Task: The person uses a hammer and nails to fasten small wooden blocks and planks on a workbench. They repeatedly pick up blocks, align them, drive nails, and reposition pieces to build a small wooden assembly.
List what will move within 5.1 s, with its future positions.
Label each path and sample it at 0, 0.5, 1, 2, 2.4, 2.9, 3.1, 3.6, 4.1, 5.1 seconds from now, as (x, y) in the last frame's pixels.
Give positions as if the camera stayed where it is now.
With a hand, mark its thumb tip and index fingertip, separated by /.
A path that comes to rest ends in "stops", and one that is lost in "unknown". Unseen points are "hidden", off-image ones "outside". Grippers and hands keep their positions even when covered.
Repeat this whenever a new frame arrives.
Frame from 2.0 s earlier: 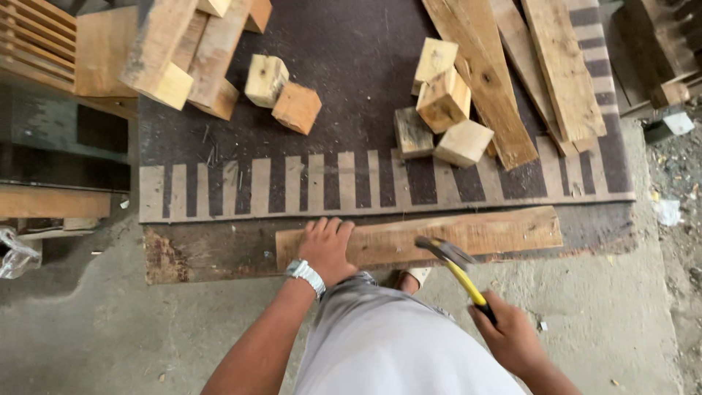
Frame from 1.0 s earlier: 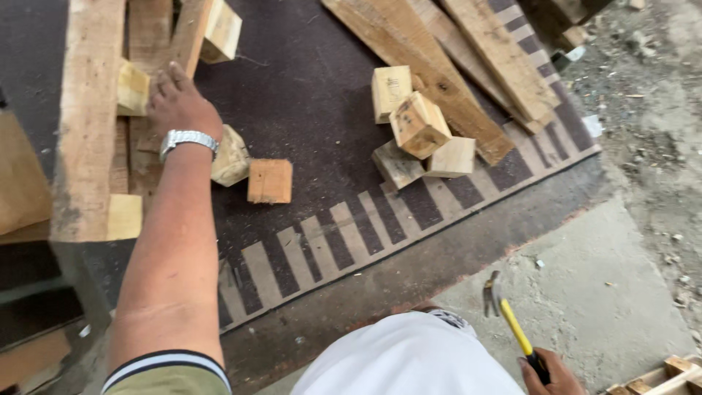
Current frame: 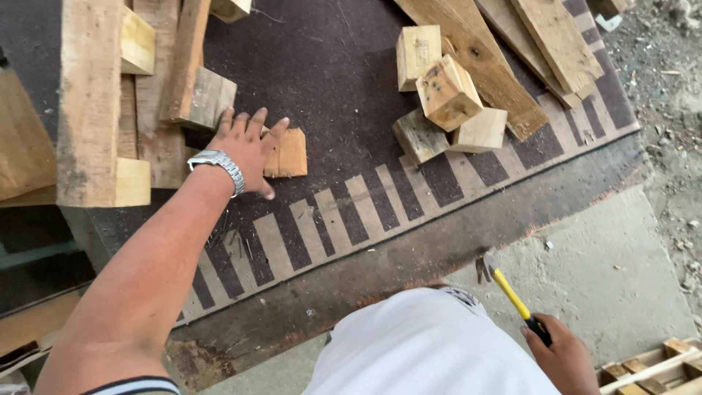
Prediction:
claw hammer with yellow and black handle: (510, 294) (513, 293) (503, 300) (470, 262) (490, 264) (500, 285) (509, 317) (558, 293) (586, 251) (638, 246)
orange-brown wooden block: (285, 153) (293, 153) (392, 146) (333, 124) stops
grey weathered wooden block: (419, 137) (419, 137) (419, 137) (419, 137) (413, 178) (411, 221) stops
yellowish wooden block with a stamp: (419, 56) (419, 56) (419, 56) (419, 56) (419, 56) (424, 61) (419, 65) (511, 214) (501, 209) (508, 201)
wooden block with orange grain stripes: (449, 93) (449, 93) (449, 93) (441, 93) (431, 121) stops
left hand: (269, 187)/(282, 117) (277, 181)/(285, 122) (385, 178)/(372, 118) (442, 111)/(397, 66) (415, 211)/(394, 147) (406, 83)/(416, 28) (414, 85)/(409, 46) (483, 249)/(493, 183) (489, 238)/(467, 179) (504, 230)/(474, 178)
right hand: (525, 329)/(534, 318) (523, 329)/(532, 318) (514, 337)/(523, 325) (489, 298)/(495, 282) (511, 298)/(517, 282) (516, 326)/(523, 312) (519, 359)/(530, 343) (555, 332)/(560, 320) (589, 286)/(585, 280) (625, 258)/(620, 263)

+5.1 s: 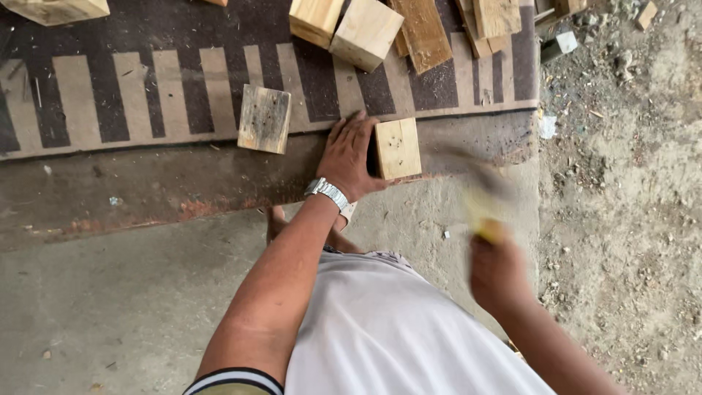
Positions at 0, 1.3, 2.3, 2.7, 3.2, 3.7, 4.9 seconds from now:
claw hammer with yellow and black handle: (484, 208) (465, 206) (420, 105) stops
pale wooden block with a dark knot: (57, 9) (57, 9) (57, 9) (57, 9) outside (318, 180) (282, 165)
grey weathered wooden block: (264, 118) (264, 118) (353, 154) (350, 160) (359, 176) (359, 173) (356, 168)
yellowish wooden block with a stamp: (396, 149) (393, 145) (390, 152) (390, 163) stops
left hand: (388, 184)/(373, 116) (368, 153)/(346, 96) (365, 171)/(338, 131) (366, 174)/(334, 115) (89, 28)/outside (335, 216)/(285, 142) (276, 201)/(257, 140)
right hand: (472, 224)/(469, 229) (455, 241)/(454, 250) (390, 179)/(383, 117) (372, 208)/(365, 129) (375, 213)/(371, 147) (365, 208)/(366, 143) (353, 212)/(357, 128)

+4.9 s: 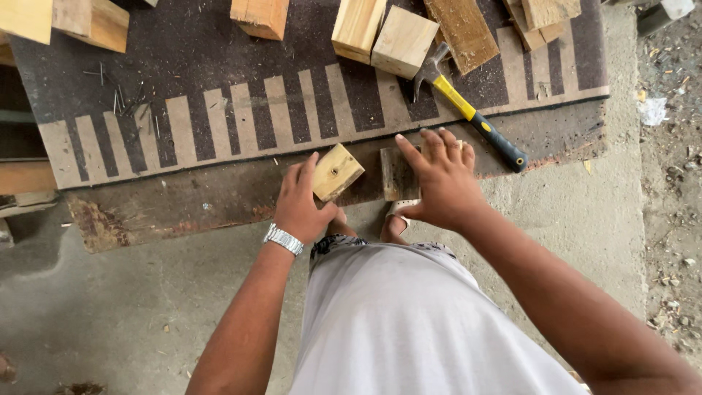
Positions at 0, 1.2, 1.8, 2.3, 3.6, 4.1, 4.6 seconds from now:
claw hammer with yellow and black handle: (464, 108) (422, 183) (410, 270) (362, 212) (385, 221) (393, 235) (417, 243)
pale wooden block with a dark knot: (336, 172) (330, 175) (346, 171) (354, 175) (326, 182) (330, 173) (334, 171)
left hand: (331, 205)/(313, 151) (339, 202)/(317, 158) (357, 202)/(335, 159) (362, 206)/(344, 158) (306, 175)/(305, 174) (338, 195)/(323, 147) (342, 195)/(326, 149)
right hand: (401, 214)/(402, 134) (450, 237)/(452, 229) (423, 257)/(419, 247) (410, 244)/(422, 245) (406, 266)/(412, 271) (405, 276)/(414, 271) (381, 252)/(396, 248)

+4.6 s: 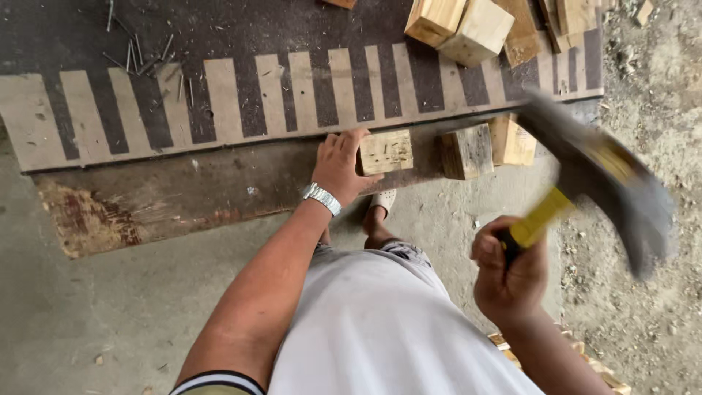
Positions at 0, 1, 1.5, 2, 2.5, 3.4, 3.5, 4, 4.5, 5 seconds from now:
claw hammer with yellow and black handle: (554, 206) (452, 200) (474, 195) (605, 119) (657, 106) stops
pale wooden block with a dark knot: (385, 153) (379, 151) (375, 149) (370, 166) (408, 166) (421, 165) (422, 165) (421, 164) (401, 156) (306, 183)
grey weathered wooden block: (466, 151) (466, 151) (466, 151) (466, 151) (466, 151) (443, 158) stops
yellowish wooden block with a stamp: (512, 140) (512, 140) (512, 140) (512, 140) (512, 140) (512, 140) (507, 142) (479, 149) (502, 142) (508, 145)
left hand: (381, 179)/(368, 132) (376, 176)/(362, 131) (373, 171)/(353, 129) (381, 203)/(338, 160) (408, 194)/(390, 135) (425, 191)/(420, 128) (427, 190)/(421, 129) (424, 191)/(418, 131) (410, 207)/(394, 135) (297, 204)/(276, 149)
right hand: (457, 228)/(463, 224) (445, 239)/(457, 239) (456, 237)/(461, 232) (550, 162)/(554, 148) (513, 162)/(525, 102) (464, 190)/(445, 116) (490, 182)/(474, 103) (489, 182)/(465, 122) (498, 177)/(502, 105) (518, 167)/(502, 127)

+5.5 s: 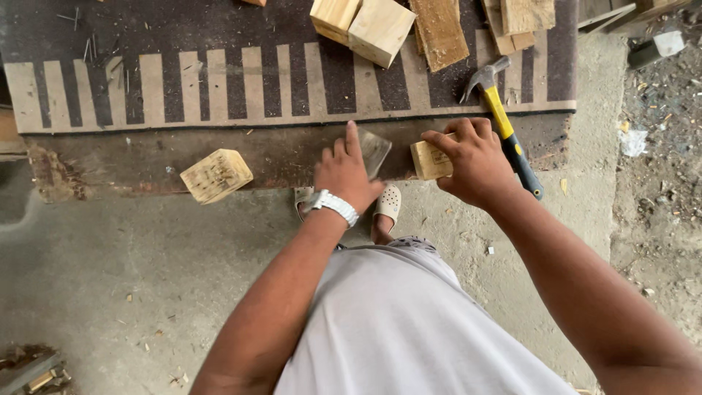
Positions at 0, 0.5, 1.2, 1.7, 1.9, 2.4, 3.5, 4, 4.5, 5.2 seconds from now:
grey weathered wooden block: (371, 154) (347, 158) (341, 153) stops
yellowish wooden block with a stamp: (432, 158) (443, 161) (443, 161) (443, 161) (443, 161) (443, 161) (443, 161) (443, 161) (443, 161) (454, 158)
brown knotty plank: (440, 33) (440, 33) outside outside outside outside outside hidden hidden hidden
wide pale plank: (528, 16) (528, 16) (528, 16) (528, 16) (528, 16) outside (449, 19) stops
narrow reddish-tan plank: (499, 31) (499, 31) (499, 31) (499, 31) (499, 31) (499, 31) outside (319, 91) (319, 168) (321, 162)
left hand: (380, 189)/(345, 127) (327, 183)/(336, 132) (291, 254)/(270, 219) (296, 241)/(279, 203) (295, 250)/(280, 213) (281, 258)/(265, 221) (271, 258)/(250, 227) (190, 170)/(210, 150) (198, 192)/(187, 195) (405, 178)/(418, 121)
right hand: (443, 181)/(425, 135) (433, 137)/(454, 75) outside (510, 8)/(473, 13) (497, 24)/(491, 19) (477, 27)/outside outside (504, 184)/(485, 120) (446, 170)/(406, 127) (440, 177)/(469, 114)

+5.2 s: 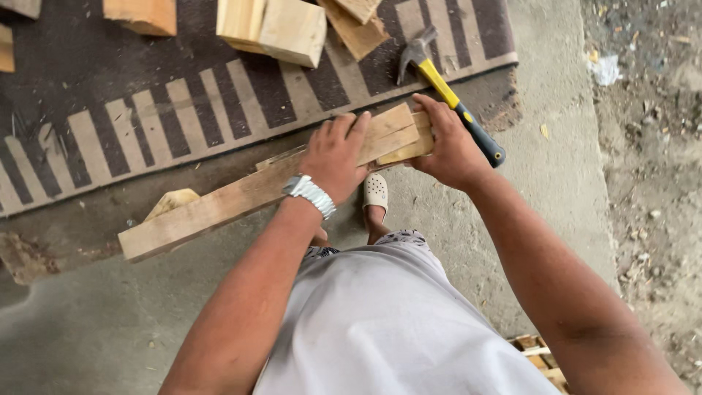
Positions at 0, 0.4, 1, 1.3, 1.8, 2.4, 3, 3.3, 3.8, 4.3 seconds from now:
yellowish wooden block with a stamp: (411, 140) (405, 151) (411, 149) hidden hidden hidden hidden hidden hidden (400, 120)
narrow reddish-tan plank: (269, 183) (280, 167) (288, 166) stops
left hand: (369, 172)/(365, 113) (376, 154)/(380, 103) (381, 174)/(379, 112) (379, 173)/(377, 111) (381, 174)/(381, 112) (380, 175)/(381, 112) (380, 173)/(380, 112) (380, 172)/(381, 112) (374, 176)/(377, 107) (196, 227)/(174, 202)
right hand: (402, 164)/(413, 93) (403, 165)/(414, 96) (398, 164)/(405, 104) (398, 163)/(403, 105) (403, 165)/(404, 100) (410, 159)/(409, 98) (408, 158)/(409, 98) (412, 157)/(410, 97) (412, 129)/(408, 90) (453, 121)/(467, 83)

